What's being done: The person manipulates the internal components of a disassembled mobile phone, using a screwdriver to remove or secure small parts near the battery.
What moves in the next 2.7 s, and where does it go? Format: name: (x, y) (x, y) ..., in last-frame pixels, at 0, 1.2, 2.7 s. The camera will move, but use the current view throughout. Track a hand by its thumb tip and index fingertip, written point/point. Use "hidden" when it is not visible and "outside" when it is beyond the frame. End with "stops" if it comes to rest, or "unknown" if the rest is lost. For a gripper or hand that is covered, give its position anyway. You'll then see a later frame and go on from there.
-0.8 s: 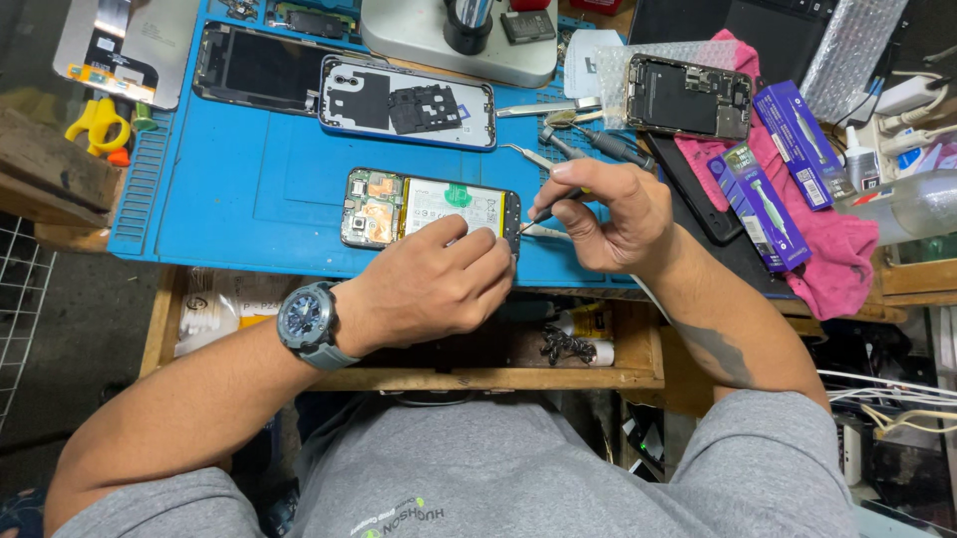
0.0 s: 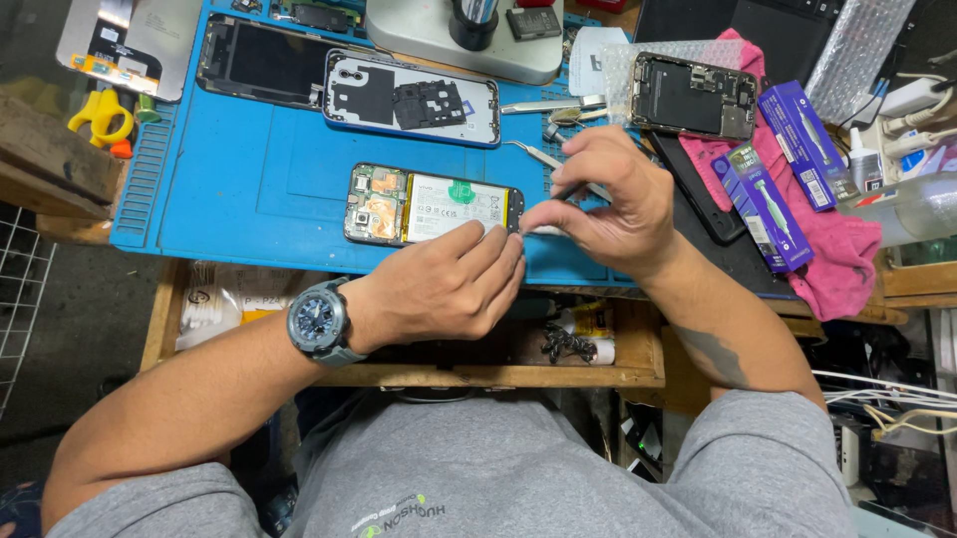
small black precision screwdriver: (565, 194) (547, 177) (510, 160)
left hand: (494, 274)/(510, 245) (496, 273)/(509, 246) (465, 192)/(442, 182)
right hand: (534, 227)/(553, 169) (547, 179)/(560, 141) (537, 178)/(569, 150)

